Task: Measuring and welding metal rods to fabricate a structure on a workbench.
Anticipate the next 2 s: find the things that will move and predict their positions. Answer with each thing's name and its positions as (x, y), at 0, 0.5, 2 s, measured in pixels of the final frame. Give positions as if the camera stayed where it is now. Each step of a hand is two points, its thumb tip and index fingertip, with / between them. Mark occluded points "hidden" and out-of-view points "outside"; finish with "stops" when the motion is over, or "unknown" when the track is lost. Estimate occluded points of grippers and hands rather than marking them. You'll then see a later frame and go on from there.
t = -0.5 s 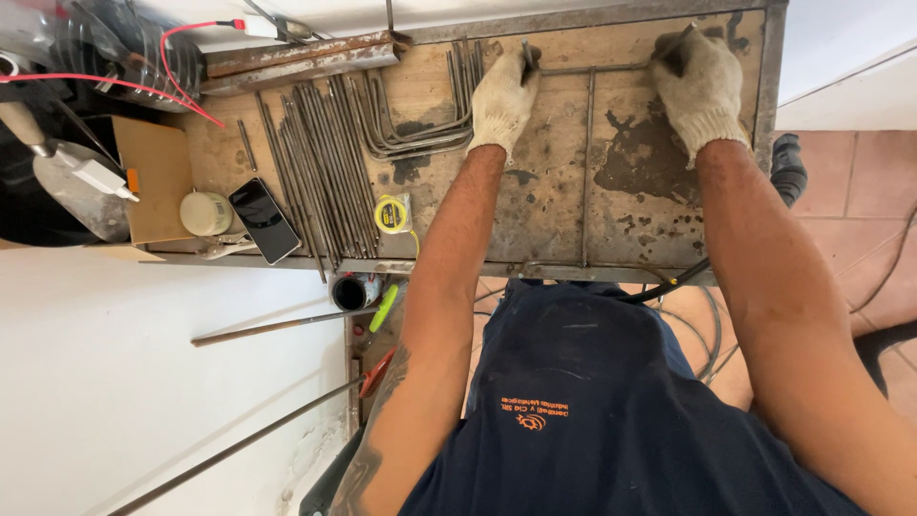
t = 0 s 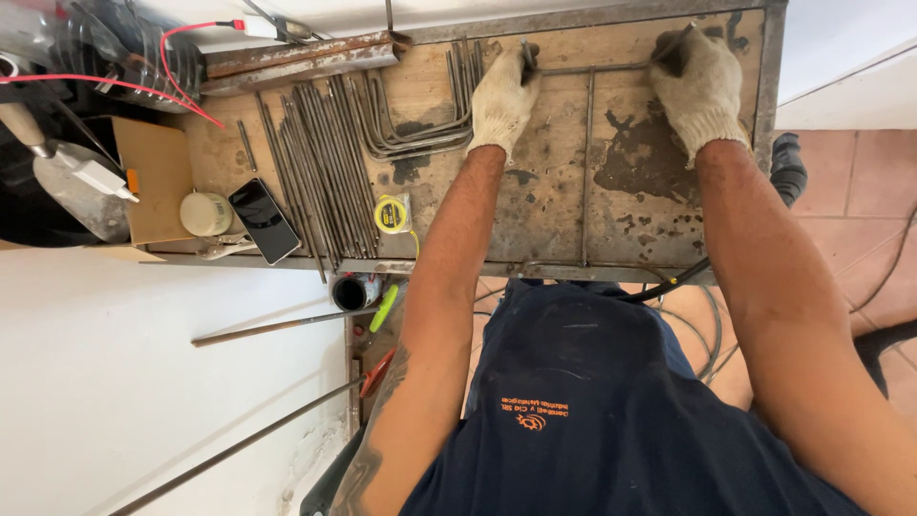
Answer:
left hand: (536, 73)/(534, 58) (528, 88)/(522, 43) (568, 512)/(592, 474)
right hand: (655, 64)/(665, 45) (649, 85)/(677, 47) (587, 430)/(589, 394)

